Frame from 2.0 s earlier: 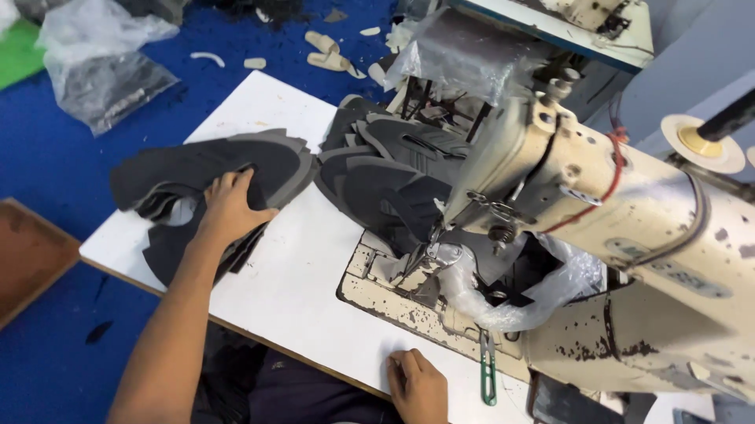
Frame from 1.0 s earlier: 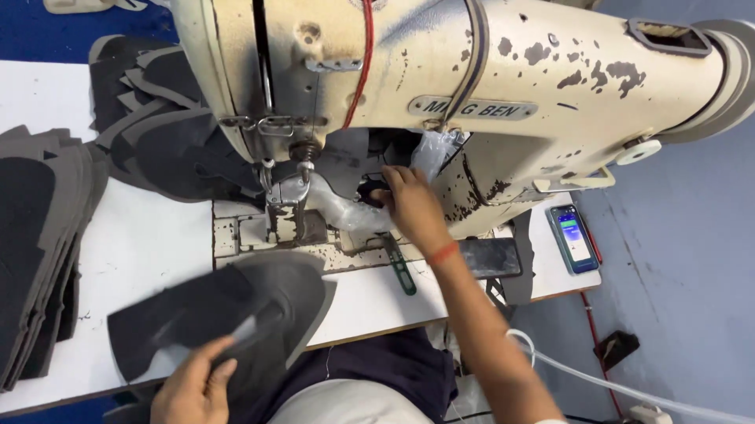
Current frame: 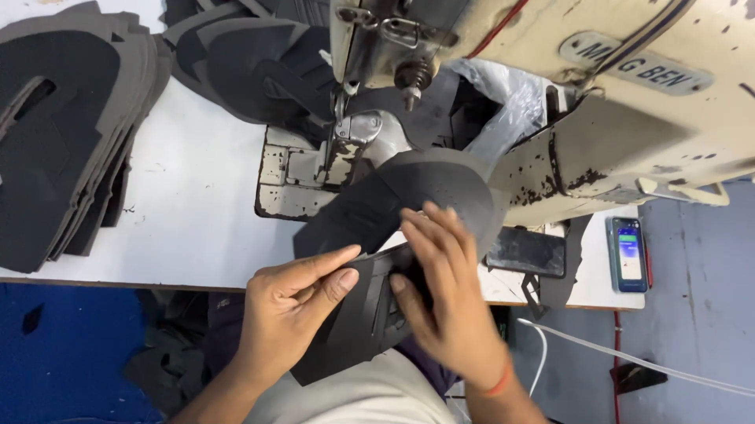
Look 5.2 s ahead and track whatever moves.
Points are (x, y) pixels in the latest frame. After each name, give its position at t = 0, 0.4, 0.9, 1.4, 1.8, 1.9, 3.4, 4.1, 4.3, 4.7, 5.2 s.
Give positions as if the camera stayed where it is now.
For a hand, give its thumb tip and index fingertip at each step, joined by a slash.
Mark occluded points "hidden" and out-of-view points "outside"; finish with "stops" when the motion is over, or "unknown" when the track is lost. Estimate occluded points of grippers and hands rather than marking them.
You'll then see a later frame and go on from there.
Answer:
black shoe upper with grey edge: (383, 253) (389, 257) (375, 270) (380, 267) (359, 191) (345, 177) (332, 156) (334, 170) (332, 169) (339, 163) (332, 162)
narrow black fabric strip: (401, 225) (377, 269) (374, 284) (377, 282) hidden hidden (347, 209) (347, 207) (347, 199) (349, 192) (354, 185)
left hand: (352, 276)/(354, 251) (366, 283)/(365, 256) (358, 304)/(361, 284) (375, 301)/(375, 292) (344, 170)/(343, 165) (334, 143)/(335, 143) (328, 138)/(328, 124) (324, 138)/(323, 135) (324, 135)/(324, 127) (323, 130)/(324, 122) (324, 135)/(324, 133)
right hand: (393, 282)/(389, 247) (387, 292)/(386, 264) (386, 301)/(395, 282) (388, 302)/(393, 282) (370, 188)/(368, 161) (361, 166)/(357, 137) (431, 129)/(432, 122) (461, 69)/(471, 85) (351, 194)/(366, 155) (334, 178)/(359, 148) (340, 162)/(361, 129)

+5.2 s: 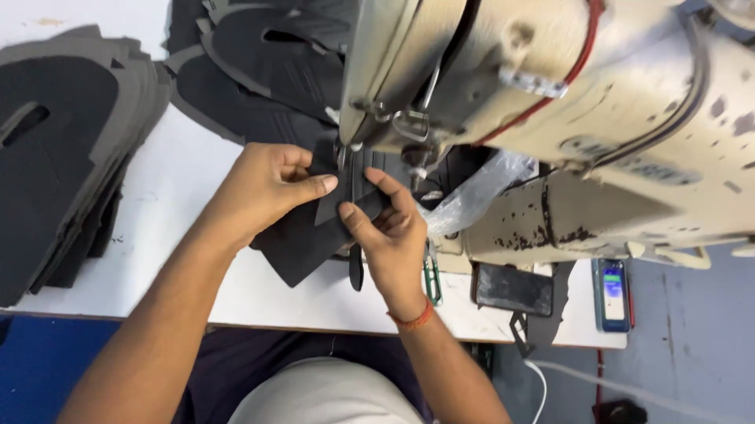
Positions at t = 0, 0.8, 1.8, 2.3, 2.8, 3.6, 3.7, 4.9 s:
black shoe upper with grey edge: (336, 206) (320, 194) (328, 154) (333, 141) (333, 134) (299, 218) (305, 231) (299, 224)
left hand: (331, 180)/(330, 176) (333, 162)/(329, 155) (331, 165)/(313, 154) (334, 145)/(312, 133) (331, 137)/(313, 124) (320, 256)/(310, 237) (296, 200)/(260, 165) (303, 188)/(287, 170)
right hand: (345, 209)/(367, 175) (356, 189)/(367, 166) (361, 218)/(372, 180) (352, 203)/(377, 161) (354, 201)/(378, 158) (349, 215)/(355, 185) (353, 215)/(358, 184) (372, 250)/(378, 234)

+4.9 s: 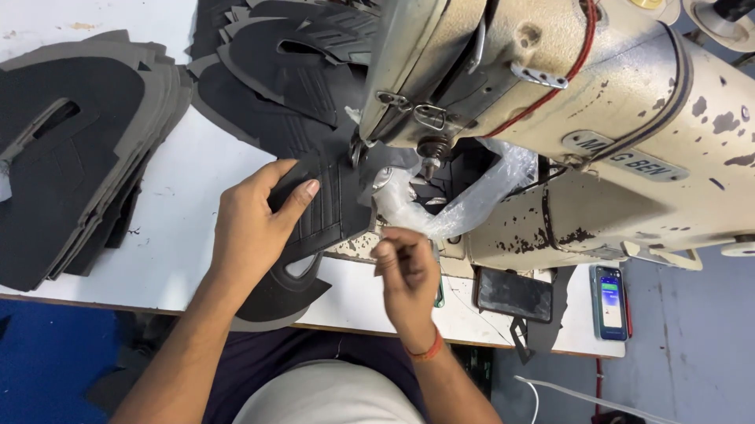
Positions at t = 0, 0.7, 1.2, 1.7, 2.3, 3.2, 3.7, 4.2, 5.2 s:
black shoe upper with grey edge: (313, 218) (300, 225) (322, 192) (329, 180) (313, 179) (293, 190) (279, 124) (299, 124) (293, 98)
left hand: (318, 184)/(302, 168) (319, 191)/(302, 169) (327, 186)/(315, 165) (331, 168)/(320, 147) (337, 173)/(322, 152) (363, 177)/(371, 195) (351, 165)/(349, 181) (346, 155)/(350, 161) (347, 138)/(344, 148)
right hand: (381, 246)/(386, 231) (355, 304)/(355, 298) (362, 225)/(377, 175) (361, 211)/(376, 160) (361, 197)/(382, 152) (369, 191)/(388, 151) (403, 185)/(410, 162) (407, 194)/(375, 166) (571, 241)/(611, 245)

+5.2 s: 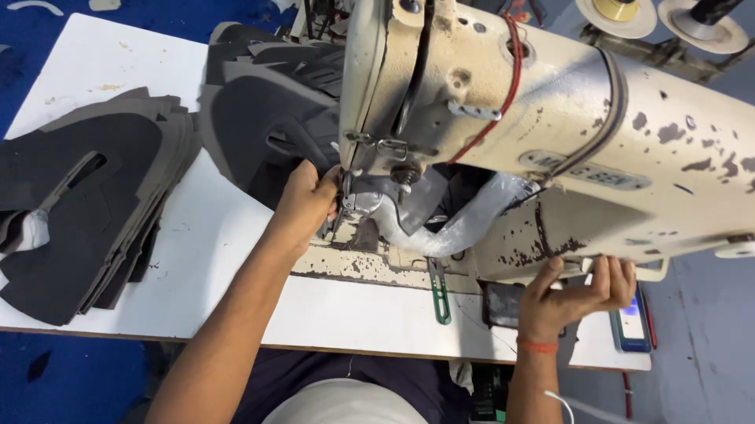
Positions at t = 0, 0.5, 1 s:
black shoe upper with grey edge: (283, 135) (274, 165) (274, 165)
left hand: (340, 167)/(338, 177) (266, 214)/(259, 192) (262, 191)/(256, 172)
right hand: (560, 253)/(600, 256) (496, 295)/(520, 287) (342, 334)/(341, 328)

